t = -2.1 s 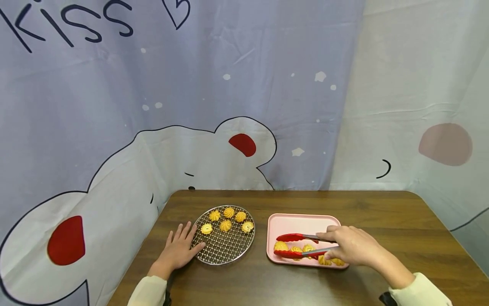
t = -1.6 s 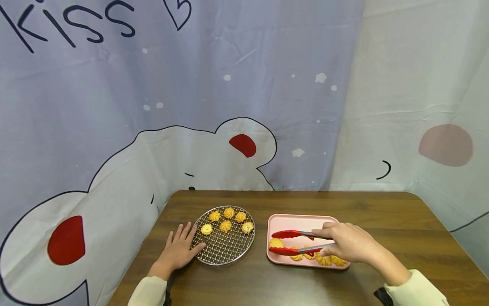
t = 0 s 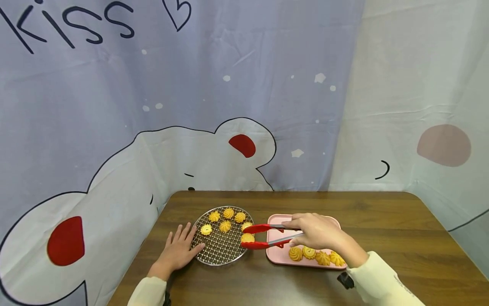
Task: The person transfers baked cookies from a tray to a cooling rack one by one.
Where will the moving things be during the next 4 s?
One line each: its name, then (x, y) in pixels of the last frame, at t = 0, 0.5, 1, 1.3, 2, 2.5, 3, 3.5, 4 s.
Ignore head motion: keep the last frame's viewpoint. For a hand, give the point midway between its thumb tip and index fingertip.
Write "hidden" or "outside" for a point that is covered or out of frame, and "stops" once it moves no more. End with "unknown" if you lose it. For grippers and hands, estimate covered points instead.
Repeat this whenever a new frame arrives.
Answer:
red-tipped metal tongs: (275, 235) (265, 233) (257, 231) (252, 232) (244, 231) (240, 230) (240, 230) (241, 229) (254, 229)
golden swirl cookie: (248, 239) (238, 238) (230, 235) (227, 235) (219, 235) (216, 235) stops
right hand: (282, 234) (271, 232) (263, 230) (258, 231) (249, 230) (244, 230) (243, 229) (246, 229) (260, 228)

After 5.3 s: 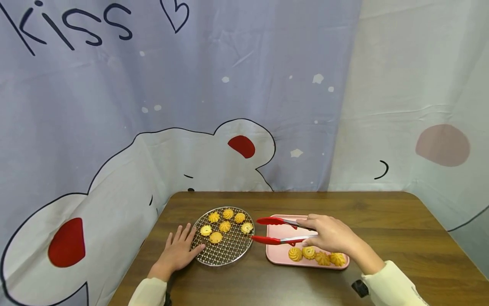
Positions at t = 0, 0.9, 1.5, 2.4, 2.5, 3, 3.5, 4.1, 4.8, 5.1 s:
red-tipped metal tongs: (287, 231) (309, 239) (319, 246) (326, 251) (325, 251) (325, 250) (324, 250) (316, 245) (303, 240) (297, 237)
golden swirl cookie: (295, 253) (295, 253) (295, 253) (295, 253) (295, 253) (295, 252) (295, 250) (286, 246) (274, 242) (268, 239)
right hand: (294, 232) (317, 240) (330, 246) (332, 252) (332, 252) (330, 251) (329, 251) (322, 245) (309, 239) (303, 237)

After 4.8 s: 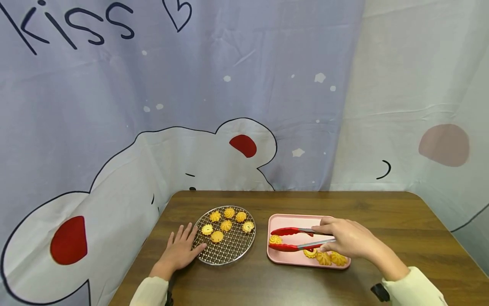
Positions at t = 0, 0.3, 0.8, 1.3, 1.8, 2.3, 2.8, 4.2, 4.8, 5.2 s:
red-tipped metal tongs: (304, 239) (298, 237) (285, 233) (274, 230) (265, 229) (261, 230) (257, 230) (291, 227) (310, 231) (320, 237)
golden swirl cookie: (275, 241) (269, 238) (258, 236) (246, 233) (239, 232) (235, 234) stops
right hand: (310, 238) (304, 236) (292, 233) (278, 229) (269, 228) (263, 228) (260, 229) (295, 229) (316, 233) (329, 239)

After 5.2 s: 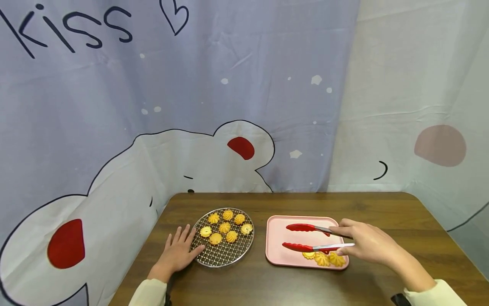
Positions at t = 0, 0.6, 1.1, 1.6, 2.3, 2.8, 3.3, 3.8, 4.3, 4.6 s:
red-tipped metal tongs: (319, 238) (335, 247) (342, 251) (340, 252) (337, 251) (337, 250) (332, 245) (321, 241) (308, 238) (299, 235)
pale yellow swirl cookie: (309, 253) (309, 253) (309, 253) (309, 253) (308, 252) (308, 249) (303, 245) (293, 243) (281, 240) (272, 237)
right hand: (327, 240) (341, 250) (349, 255) (346, 254) (342, 254) (342, 251) (337, 246) (328, 243) (315, 240) (305, 237)

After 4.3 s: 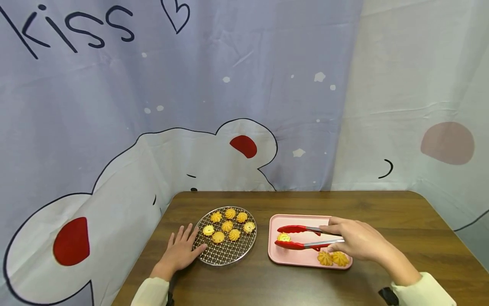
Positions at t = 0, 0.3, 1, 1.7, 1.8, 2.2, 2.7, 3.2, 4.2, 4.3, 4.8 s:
red-tipped metal tongs: (311, 237) (301, 234) (283, 231) (274, 232) (274, 233) (270, 233) (273, 232) (283, 235) (315, 238) (318, 239) (333, 245)
pale yellow swirl cookie: (283, 239) (274, 236) (258, 234) (249, 236) (249, 237) stops
right hand: (317, 239) (307, 236) (290, 231) (278, 232) (277, 232) (275, 233) (278, 232) (289, 235) (323, 240) (326, 241) (341, 248)

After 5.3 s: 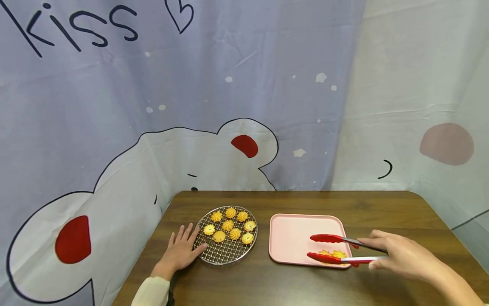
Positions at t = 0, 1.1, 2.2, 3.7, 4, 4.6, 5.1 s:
red-tipped metal tongs: (346, 250) (359, 255) (354, 250) (347, 248) (345, 244) (340, 240) (332, 237)
golden swirl cookie: (325, 256) (325, 256) (324, 252) (318, 247) (316, 244) (311, 240) (305, 238)
right hand: (355, 252) (368, 258) (361, 253) (353, 250) (351, 247) (348, 242) (339, 239)

